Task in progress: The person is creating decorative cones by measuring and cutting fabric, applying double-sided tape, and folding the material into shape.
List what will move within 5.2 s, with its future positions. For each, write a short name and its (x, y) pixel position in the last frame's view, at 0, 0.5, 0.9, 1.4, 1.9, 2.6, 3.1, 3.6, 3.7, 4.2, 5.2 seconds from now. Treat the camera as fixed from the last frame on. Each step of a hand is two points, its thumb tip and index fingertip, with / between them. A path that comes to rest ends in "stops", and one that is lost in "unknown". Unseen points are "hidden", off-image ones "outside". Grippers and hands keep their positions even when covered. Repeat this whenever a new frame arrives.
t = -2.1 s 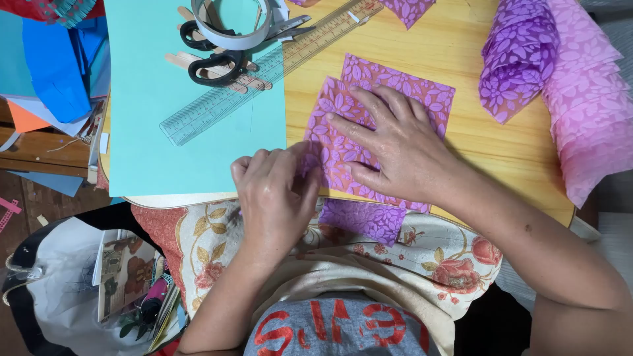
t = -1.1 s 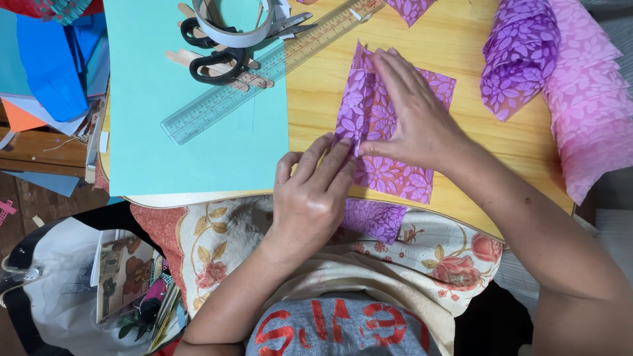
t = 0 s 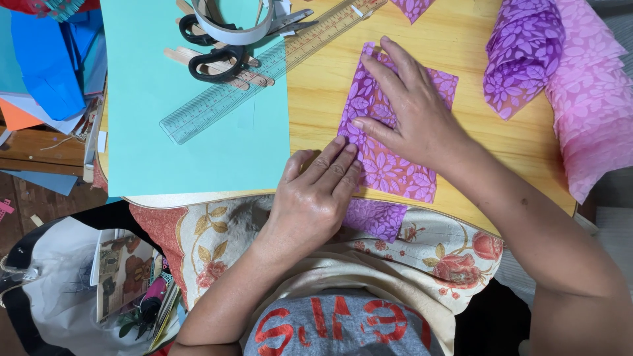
purple floral fabric sheet: (397, 132) (397, 132) (396, 134) (395, 126) (399, 114) (393, 114) stops
black-handled scissors: (240, 45) (240, 45) (240, 45) (240, 45) (240, 45) (240, 45) (240, 45) (232, 38) (232, 39) (225, 52) (298, 191)
left hand: (354, 183)/(356, 163) (354, 187)/(357, 165) (356, 190)/(357, 169) (368, 238)/(364, 199) (338, 168)/(341, 142) (267, 86)/(265, 90) outside/(195, 1) (208, 73)/(209, 54) (211, 73)/(209, 58) (204, 90)/(194, 76) (268, 238)/(277, 229)
right hand: (358, 119)/(366, 59) (364, 122)/(356, 83) (366, 123)/(358, 73) (351, 134)/(357, 64) (354, 119)/(362, 50) (349, 139)/(359, 49) stops

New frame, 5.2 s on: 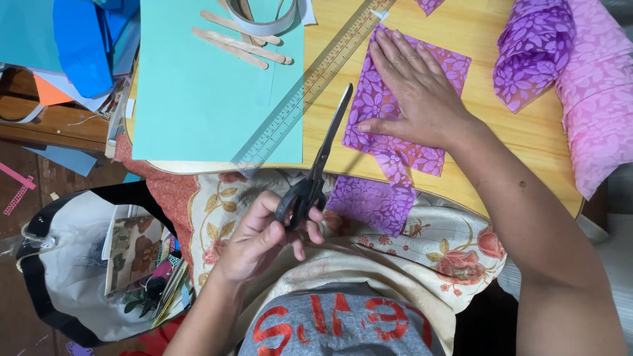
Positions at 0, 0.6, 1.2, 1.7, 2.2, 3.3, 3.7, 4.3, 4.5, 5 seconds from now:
black-handled scissors: (314, 178) (253, 186) (261, 155) (319, 197) (298, 186) (275, 61) (291, 68) stops
left hand: (278, 225)/(288, 218) (268, 240)/(290, 184) (284, 198)/(296, 153) (313, 232)/(351, 217) (317, 245)/(330, 191) (259, 85)/(237, 61) (269, 82)/(261, 81) (368, 196)/(362, 134) (366, 200)/(356, 141) (371, 198)/(365, 130)
right hand: (362, 131)/(374, 45) (362, 136)/(387, 31) (373, 112)/(369, 72) (368, 128)/(375, 78) (370, 121)/(368, 89) (368, 125)/(359, 97) (384, 125)/(383, 87) (378, 132)/(372, 83) (375, 129)/(366, 84) (371, 130)/(358, 86)

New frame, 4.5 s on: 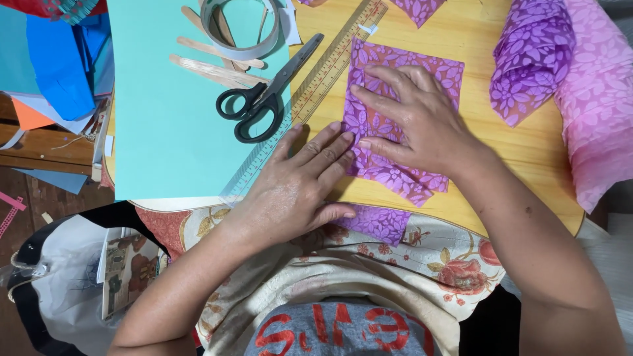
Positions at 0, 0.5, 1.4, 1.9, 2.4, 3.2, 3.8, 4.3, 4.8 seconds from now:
left hand: (359, 216)/(347, 155) (363, 214)/(355, 144) (344, 187)/(322, 130) (375, 206)/(363, 153) (372, 213)/(352, 164) (376, 225)/(352, 169) (369, 225)/(355, 166) (376, 177)/(340, 127) (363, 163)/(370, 138)
right hand: (367, 139)/(356, 93) (363, 141)/(348, 97) (376, 134)/(361, 87) (368, 137)/(357, 85) (369, 141)/(356, 88) (362, 126)/(357, 88) (361, 130)/(360, 77) (396, 96)/(398, 49) (383, 98)/(383, 56)

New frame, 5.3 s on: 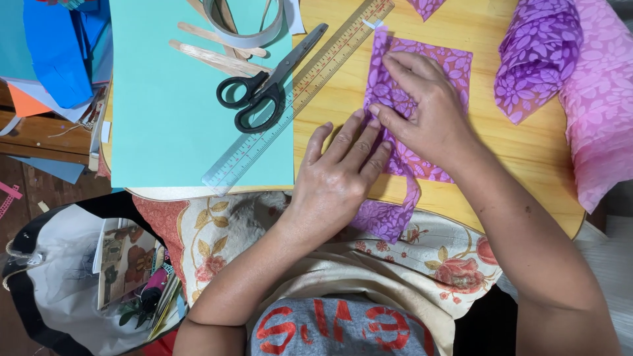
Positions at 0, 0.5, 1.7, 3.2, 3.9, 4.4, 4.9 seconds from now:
left hand: (374, 166)/(383, 139) (364, 162)/(370, 134) (383, 186)/(377, 144) (371, 197)/(364, 126) (352, 210)/(349, 156) (257, 103)/(248, 79) (254, 100)/(246, 86)
right hand: (381, 108)/(385, 61) (374, 106)/(378, 54) (373, 111)/(374, 71) (371, 130)/(367, 62) (369, 151)/(372, 56) (362, 152)/(371, 54) (364, 157)/(369, 66)

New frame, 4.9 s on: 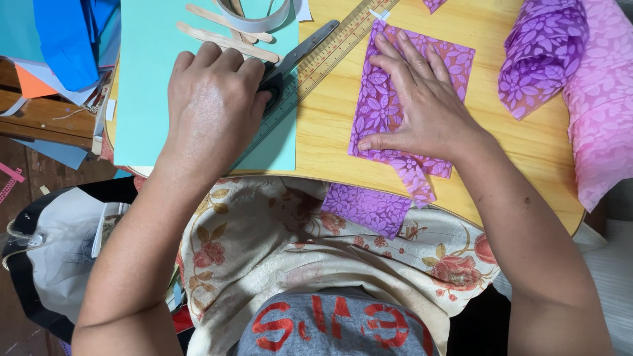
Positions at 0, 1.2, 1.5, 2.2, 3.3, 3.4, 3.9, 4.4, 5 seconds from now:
purple floral fabric sheet: (410, 106) (414, 130) stops
black-handled scissors: (280, 72) (314, 213) (329, 234) (337, 242) (333, 238) (333, 238) (334, 239) (337, 235) (339, 226)
left hand: (256, 92)/(249, 77) (315, 250)/(318, 211) (317, 292)/(347, 248) (315, 297)/(357, 249) (312, 293)/(355, 246) (313, 293)/(355, 246) (311, 294)/(354, 248) (314, 291)/(356, 244) (313, 280)/(362, 236)
right hand: (366, 153)/(373, 61) (370, 162)/(377, 76) (366, 168)/(377, 77) (366, 178)/(377, 78) (368, 165)/(377, 79) (368, 166)/(376, 80) (367, 170)/(380, 79) (368, 172)/(381, 78) (368, 181)/(380, 81)

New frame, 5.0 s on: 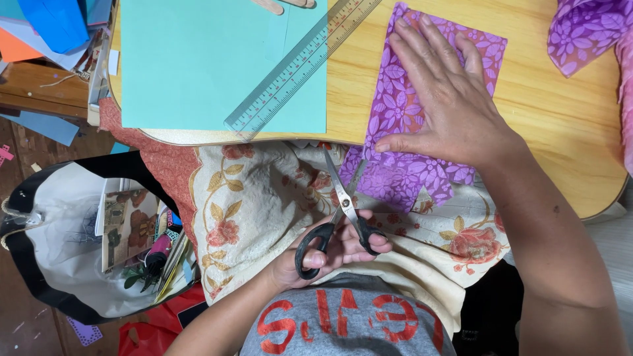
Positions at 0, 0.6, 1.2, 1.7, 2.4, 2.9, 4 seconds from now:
purple floral fabric sheet: (433, 101) (433, 100) (435, 103) (435, 104) (433, 105) (433, 107) (429, 114)
black-handled scissors: (346, 204) (358, 190) (362, 183) (363, 184) (360, 206) (359, 193) (365, 196)
left hand: (319, 260)/(370, 215) (337, 255)/(383, 200) (358, 249)/(390, 195) (360, 253)/(387, 203) (357, 272)/(377, 227) (349, 262)/(375, 215) (365, 260)/(382, 217)
right hand: (379, 155)/(396, 39) (382, 162)/(398, 39) (380, 166)/(398, 40) (381, 169)/(396, 43) (383, 169)/(393, 43) (382, 169)/(393, 46) (379, 186)/(380, 61)

